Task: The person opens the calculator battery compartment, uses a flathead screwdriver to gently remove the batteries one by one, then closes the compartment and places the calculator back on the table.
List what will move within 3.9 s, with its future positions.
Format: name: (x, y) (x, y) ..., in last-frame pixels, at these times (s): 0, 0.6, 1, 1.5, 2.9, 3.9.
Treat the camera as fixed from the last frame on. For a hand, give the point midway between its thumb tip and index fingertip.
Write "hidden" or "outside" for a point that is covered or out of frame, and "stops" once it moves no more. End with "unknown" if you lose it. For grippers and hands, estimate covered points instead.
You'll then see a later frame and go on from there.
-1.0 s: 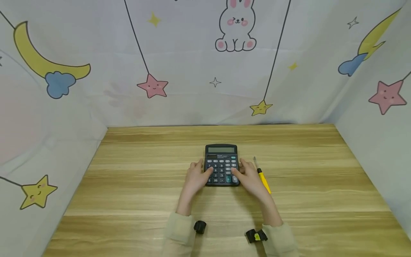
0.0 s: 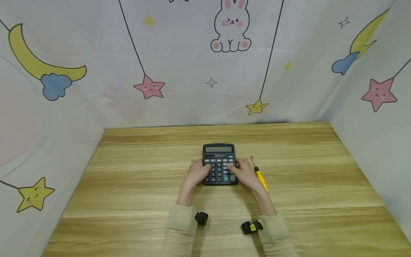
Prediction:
left hand: (206, 164) (202, 162) (202, 162) (201, 162) (199, 158) (199, 157)
right hand: (227, 161) (228, 162) (229, 161) (229, 160) (230, 157) (234, 153)

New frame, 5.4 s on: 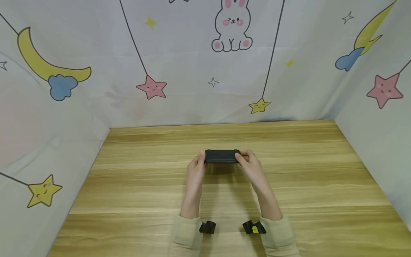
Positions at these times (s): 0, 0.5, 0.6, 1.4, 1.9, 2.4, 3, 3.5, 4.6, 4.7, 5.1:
black desktop calculator: (222, 156) (223, 160) (223, 161) (223, 163) (223, 165) stops
small black battery cover: hidden hidden hidden (223, 160) (223, 163) (223, 165) (224, 167) stops
left hand: (202, 152) (205, 154) (206, 154) (207, 161) (207, 164) stops
right hand: (233, 153) (231, 153) (231, 154) (228, 159) (228, 162) (227, 163) stops

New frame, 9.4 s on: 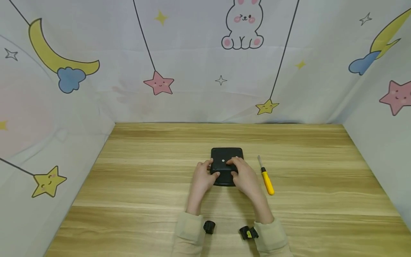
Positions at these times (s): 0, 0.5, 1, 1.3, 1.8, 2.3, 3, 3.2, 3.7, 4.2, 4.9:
small black battery cover: (227, 168) (227, 167) (227, 168) (227, 170) (227, 171) (228, 173) (234, 175) (236, 177) (238, 182) (242, 190) (243, 195)
right hand: (226, 167) (224, 166) (225, 165) (224, 167) (223, 166) (224, 167) (232, 171) (233, 173) (236, 178) (239, 183) (239, 188)

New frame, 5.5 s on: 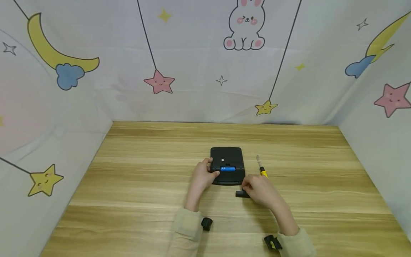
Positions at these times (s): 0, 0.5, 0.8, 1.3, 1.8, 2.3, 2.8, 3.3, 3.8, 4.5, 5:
right hand: (239, 187) (239, 187) (238, 186) (238, 185) (242, 179) (251, 173) (260, 171) (260, 176) stops

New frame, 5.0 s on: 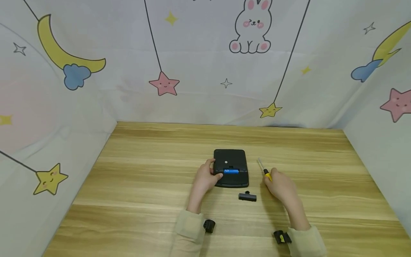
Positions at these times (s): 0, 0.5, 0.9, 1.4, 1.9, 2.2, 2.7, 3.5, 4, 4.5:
yellow-handled flathead screwdriver: (268, 176) (268, 174) (265, 176) (263, 178) (259, 179) (257, 180) (255, 180) (249, 178) (255, 178) (259, 178)
right hand: (264, 178) (263, 175) (260, 177) (258, 178) (254, 180) (252, 181) (250, 180) (246, 179) (248, 180) (253, 180)

